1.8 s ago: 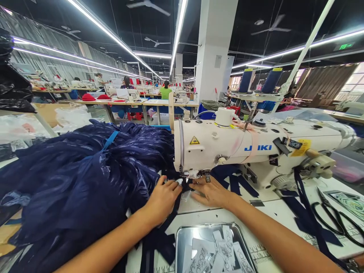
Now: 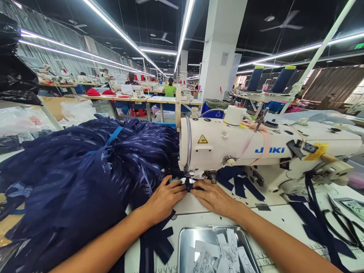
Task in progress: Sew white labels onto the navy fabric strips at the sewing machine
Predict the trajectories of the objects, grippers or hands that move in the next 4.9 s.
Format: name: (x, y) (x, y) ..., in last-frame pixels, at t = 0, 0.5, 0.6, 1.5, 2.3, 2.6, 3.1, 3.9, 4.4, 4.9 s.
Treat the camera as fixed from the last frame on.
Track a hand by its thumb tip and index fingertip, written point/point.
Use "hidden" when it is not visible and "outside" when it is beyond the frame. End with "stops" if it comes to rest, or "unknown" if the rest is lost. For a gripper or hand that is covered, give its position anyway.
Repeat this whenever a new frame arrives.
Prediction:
navy garment strap: (185, 186) (186, 184) (186, 184) (180, 185) (187, 184) (186, 185) (187, 185) (153, 192) hidden hidden
left hand: (175, 197)/(189, 195) (173, 196)/(188, 193) (173, 196)/(188, 193) (172, 186)/(177, 180) (174, 183)/(182, 179) (175, 182)/(182, 178) (177, 178)/(182, 177) (142, 182)/(153, 173) (136, 219)/(140, 224) unknown
right hand: (198, 196)/(190, 194) (196, 196)/(189, 192) (196, 196)/(189, 191) (193, 193)/(195, 182) (203, 195)/(199, 198) (202, 195)/(197, 196) (199, 194)/(195, 193) (203, 192)/(201, 190) (185, 208)/(182, 207) (144, 177)/(149, 174)

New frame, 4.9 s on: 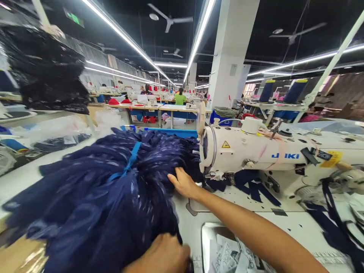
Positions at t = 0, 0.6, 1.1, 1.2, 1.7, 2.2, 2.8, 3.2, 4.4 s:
navy garment strap: hidden (199, 224) (227, 204) (224, 205) (211, 199) (215, 213) (212, 209) (213, 210) (207, 194)
white label: hidden hidden hidden hidden (232, 203) (215, 208) (215, 202) (216, 199) (205, 190)
right hand: (169, 174)/(171, 172) (230, 207)/(226, 209) (240, 246)/(241, 245) (241, 244)/(241, 248) (239, 206)/(241, 210) (220, 201)/(223, 206) (219, 195)/(222, 199) (219, 194)/(222, 201) (234, 194)/(232, 200)

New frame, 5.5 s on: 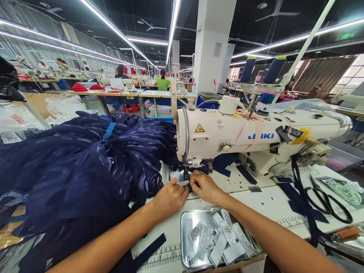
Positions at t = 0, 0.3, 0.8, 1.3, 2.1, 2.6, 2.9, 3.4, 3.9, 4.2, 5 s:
navy garment strap: (187, 187) (187, 187) (186, 187) (187, 176) (187, 175) (186, 173) (186, 176) (183, 176) stops
small navy fabric tab: (192, 182) (192, 184) (191, 185) (188, 173) (189, 173) (189, 172) (189, 175) (187, 175) stops
left hand: (184, 191)/(186, 192) (184, 191)/(184, 194) (181, 193)/(179, 198) (186, 192)/(189, 194) (187, 187)/(190, 188) (188, 184)/(193, 183) (178, 186)/(188, 184) (179, 180)/(183, 178) (185, 181)/(185, 183) (181, 181)/(187, 183) (176, 182)/(186, 178)
right hand: (193, 184)/(194, 189) (192, 183)/(193, 190) (198, 199)/(190, 197) (200, 182)/(189, 179) (201, 178)/(189, 175) (198, 176)/(189, 172) (195, 178)/(189, 173) (192, 185)/(187, 178) (195, 182)/(188, 181) (195, 183)/(188, 182) (192, 185)/(188, 178)

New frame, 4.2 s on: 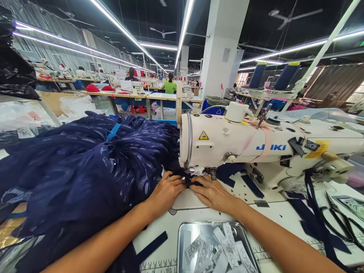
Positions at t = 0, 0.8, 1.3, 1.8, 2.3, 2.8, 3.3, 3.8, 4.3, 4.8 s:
navy garment strap: (187, 182) (186, 180) (181, 174) (186, 180) (186, 180) (187, 182) (183, 177) (152, 190) hidden hidden
navy garment strap: hidden hidden hidden hidden hidden hidden hidden hidden (191, 247) (186, 201)
left hand: (182, 187)/(188, 190) (176, 189)/(187, 185) (175, 182)/(177, 183) (176, 179)/(180, 176) (176, 180)/(181, 176) (178, 177)/(181, 176) (178, 183)/(181, 183) (146, 179)/(158, 170) (188, 231)/(186, 241) (197, 196)/(192, 199)
right hand: (197, 192)/(189, 189) (193, 193)/(189, 185) (195, 185)/(193, 176) (206, 190)/(201, 193) (203, 191)/(200, 195) (198, 191)/(196, 194) (206, 181)/(205, 184) (202, 184)/(203, 186) (222, 195)/(220, 196) (230, 237)/(230, 239)

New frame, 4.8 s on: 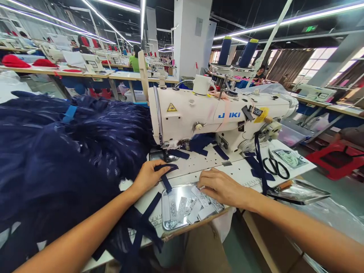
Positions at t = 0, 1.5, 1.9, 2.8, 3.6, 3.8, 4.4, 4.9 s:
navy garment strap: (164, 174) (157, 181) (157, 184) (166, 163) (163, 171) (163, 170) (168, 170) (167, 170)
small navy fabric tab: (179, 154) (179, 154) (179, 154) (179, 154) (168, 167) (168, 168) (173, 164) (168, 166)
left hand: (172, 168)/(169, 172) (167, 169)/(166, 173) (168, 172)/(166, 175) (166, 165)/(164, 173) (160, 173)/(157, 179) (160, 173)/(157, 179) (165, 173)/(164, 178) (165, 173)/(162, 179)
right hand: (201, 190)/(200, 193) (169, 165)/(174, 167) (169, 167)/(175, 168) (221, 155)/(217, 155) (169, 169)/(169, 168) (172, 166)/(172, 170) (173, 164)/(172, 169) (170, 165)/(167, 168)

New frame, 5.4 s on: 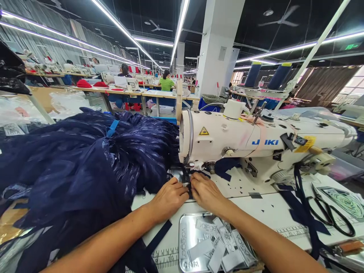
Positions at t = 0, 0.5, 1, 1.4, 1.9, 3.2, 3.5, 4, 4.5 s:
navy garment strap: (189, 190) (190, 192) (188, 188) (188, 188) (186, 189) (186, 177) (186, 175) (180, 177) (184, 176)
small navy fabric tab: (191, 187) (193, 187) (192, 187) (191, 188) (188, 186) (188, 177) stops
left hand: (186, 194)/(183, 202) (187, 194)/(186, 200) (183, 189)/(181, 198) (184, 191)/(182, 198) (182, 201)/(182, 202) (185, 188)/(189, 191) (187, 185)/(188, 190) (168, 178)/(178, 178) (180, 187)/(187, 185)
right hand: (194, 189)/(192, 192) (194, 187)/(196, 191) (194, 186)/(195, 191) (193, 186)/(189, 192) (197, 192)/(191, 192) (199, 180)/(189, 177) (199, 178)/(189, 175) (192, 193)/(188, 183) (193, 187)/(187, 180)

